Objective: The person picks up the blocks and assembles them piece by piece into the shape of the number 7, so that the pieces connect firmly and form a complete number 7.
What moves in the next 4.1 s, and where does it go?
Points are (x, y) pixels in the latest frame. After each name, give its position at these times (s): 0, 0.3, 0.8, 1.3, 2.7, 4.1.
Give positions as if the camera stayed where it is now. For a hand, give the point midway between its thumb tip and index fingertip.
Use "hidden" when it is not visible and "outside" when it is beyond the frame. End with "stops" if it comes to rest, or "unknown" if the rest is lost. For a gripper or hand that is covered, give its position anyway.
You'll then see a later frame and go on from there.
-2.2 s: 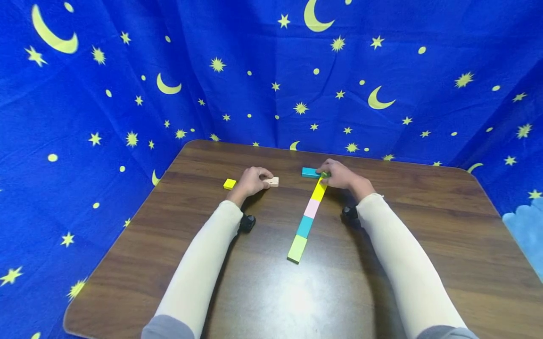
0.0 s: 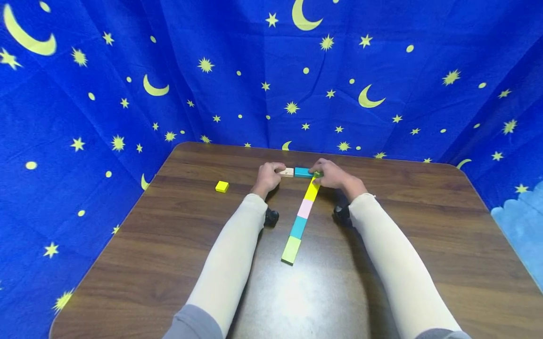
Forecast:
left hand: (280, 172) (280, 172) (282, 171) (282, 168) (233, 180) (222, 188)

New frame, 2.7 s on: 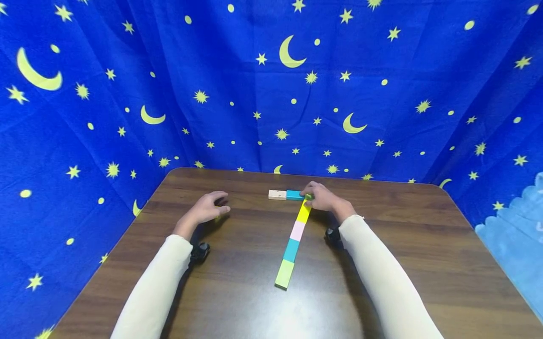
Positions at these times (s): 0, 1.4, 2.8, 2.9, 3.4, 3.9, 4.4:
small yellow square block: hidden (214, 209) (236, 196) (236, 196) (236, 197) (241, 195) (249, 193)
left hand: (226, 201) (215, 209) (237, 196) (236, 195) (235, 196) (241, 194) (250, 193)

